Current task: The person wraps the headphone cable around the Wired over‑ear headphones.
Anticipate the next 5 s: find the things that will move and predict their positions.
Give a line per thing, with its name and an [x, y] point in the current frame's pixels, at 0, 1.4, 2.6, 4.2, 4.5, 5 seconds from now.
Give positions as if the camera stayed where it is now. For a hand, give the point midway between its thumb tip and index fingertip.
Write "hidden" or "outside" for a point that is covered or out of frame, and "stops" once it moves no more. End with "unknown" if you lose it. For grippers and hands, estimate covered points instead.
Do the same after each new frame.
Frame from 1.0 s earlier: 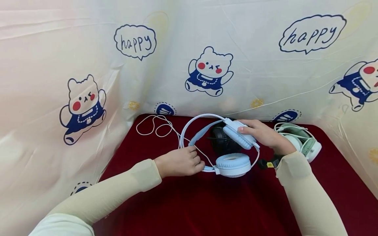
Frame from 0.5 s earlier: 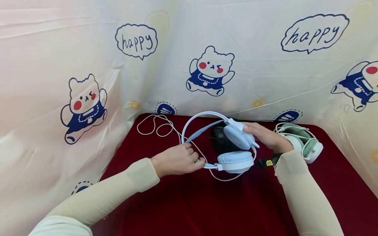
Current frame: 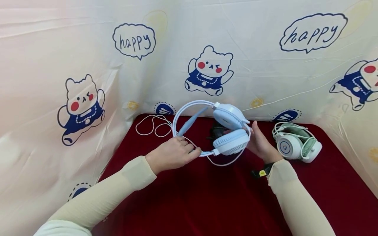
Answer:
light blue wired over-ear headphones: [214, 129] [189, 113] [214, 147] [224, 152] [219, 133] [211, 117]
left hand: [189, 153] [176, 140] [184, 166] [192, 171] [191, 160] [190, 146]
right hand: [238, 123] [241, 137] [239, 123] [228, 120] unknown

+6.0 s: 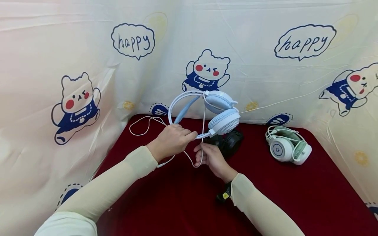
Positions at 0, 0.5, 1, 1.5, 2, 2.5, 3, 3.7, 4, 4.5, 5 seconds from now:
light blue wired over-ear headphones: [206, 115] [199, 112] [196, 113] [197, 120] [201, 124] [202, 125] [209, 139] [215, 148] [217, 149] [218, 145] [215, 127]
left hand: [187, 136] [182, 135] [176, 133] [177, 139] [180, 144] [180, 150] [182, 158] [185, 165] [185, 167] [188, 164] [189, 150]
right hand: [192, 148] [187, 178] [196, 176] [213, 153] [224, 129] [230, 116] [229, 118] [224, 116] [227, 116] [220, 114] [205, 122]

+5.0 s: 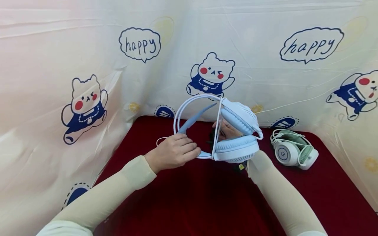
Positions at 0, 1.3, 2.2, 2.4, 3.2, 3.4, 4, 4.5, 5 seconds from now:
light blue wired over-ear headphones: [219, 129] [206, 103] [196, 106] [194, 107] [197, 120] [197, 123] [202, 139] [213, 155] [219, 160]
left hand: [193, 151] [188, 125] [177, 125] [176, 127] [177, 140] [177, 144] [178, 158] [183, 170] [187, 174]
right hand: [209, 124] [194, 156] [205, 170] [212, 166] [232, 145] [232, 142] [235, 128] [229, 123] [226, 122]

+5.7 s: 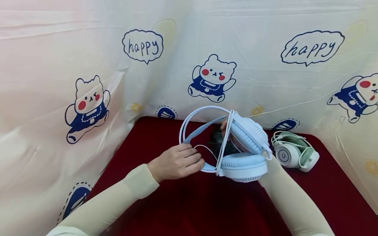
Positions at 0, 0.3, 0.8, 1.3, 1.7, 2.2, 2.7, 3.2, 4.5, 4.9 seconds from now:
light blue wired over-ear headphones: [226, 144] [225, 128] [219, 108] [214, 100] [208, 93] [202, 95] [201, 109] [204, 119] [205, 143] [209, 158]
left hand: [197, 162] [199, 151] [200, 134] [195, 123] [192, 117] [184, 116] [182, 128] [183, 136] [179, 159] [181, 170]
right hand: [221, 126] [212, 126] [204, 139] [198, 144] [197, 149] [197, 157] [205, 156] [220, 142] [226, 114] [225, 109]

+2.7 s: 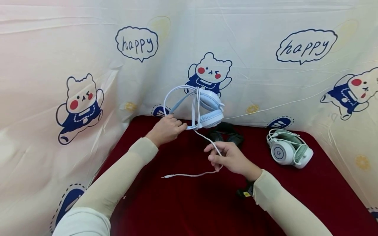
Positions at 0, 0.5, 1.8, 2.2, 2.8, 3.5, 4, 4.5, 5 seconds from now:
light blue wired over-ear headphones: [197, 108] [200, 117] [201, 142] [206, 157] [209, 157] [213, 150] [216, 136] [217, 120] [214, 113]
left hand: [178, 127] [180, 135] [176, 158] [178, 170] [180, 171] [185, 164] [191, 153] [195, 141] [192, 133]
right hand: [202, 155] [216, 141] [222, 112] [222, 108] [223, 103] [218, 116] unknown

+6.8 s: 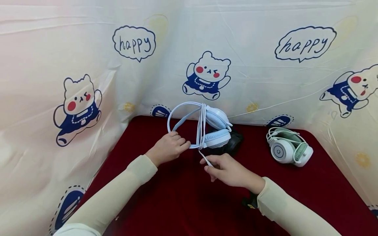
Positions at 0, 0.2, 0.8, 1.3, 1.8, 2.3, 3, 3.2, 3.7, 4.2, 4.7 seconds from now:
light blue wired over-ear headphones: [202, 126] [202, 128] [204, 137] [206, 146] [209, 153] [210, 156] [212, 164] [212, 164] [206, 157] [202, 157] [201, 148]
left hand: [182, 145] [182, 147] [182, 156] [182, 162] [183, 167] [183, 169] [183, 173] [182, 171] [176, 155] [169, 150] [164, 147]
right hand: [197, 167] [200, 164] [205, 155] [206, 150] [207, 148] [207, 142] [211, 144] [211, 146] [211, 143] [209, 144] [209, 139]

